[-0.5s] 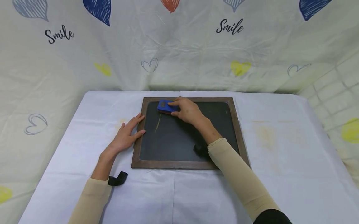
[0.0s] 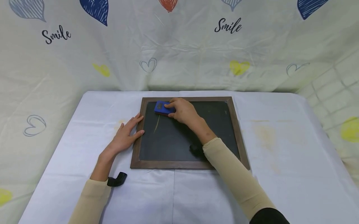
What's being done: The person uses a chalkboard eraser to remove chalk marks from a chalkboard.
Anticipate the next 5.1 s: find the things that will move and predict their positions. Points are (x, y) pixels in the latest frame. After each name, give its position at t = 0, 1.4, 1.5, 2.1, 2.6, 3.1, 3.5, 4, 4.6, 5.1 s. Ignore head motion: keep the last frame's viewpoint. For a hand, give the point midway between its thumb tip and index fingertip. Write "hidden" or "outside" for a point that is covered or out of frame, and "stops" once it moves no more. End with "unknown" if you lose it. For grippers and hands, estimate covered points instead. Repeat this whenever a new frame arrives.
blue chalkboard eraser: (164, 108) (160, 135) (161, 138) (161, 141) (160, 134) (158, 125) (158, 117) (158, 109) (159, 106) (163, 104)
right hand: (170, 111) (167, 137) (167, 140) (168, 144) (166, 136) (164, 127) (164, 119) (165, 111) (165, 107) (170, 107)

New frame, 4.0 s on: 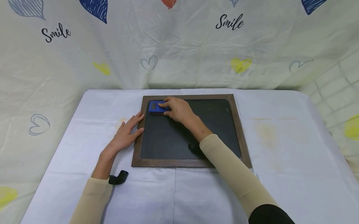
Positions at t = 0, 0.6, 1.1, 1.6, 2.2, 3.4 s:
blue chalkboard eraser: (159, 107) (160, 104) (164, 102) (192, 96) (238, 101) (282, 115)
right hand: (165, 109) (166, 106) (171, 105) (197, 99) (245, 104) (292, 115)

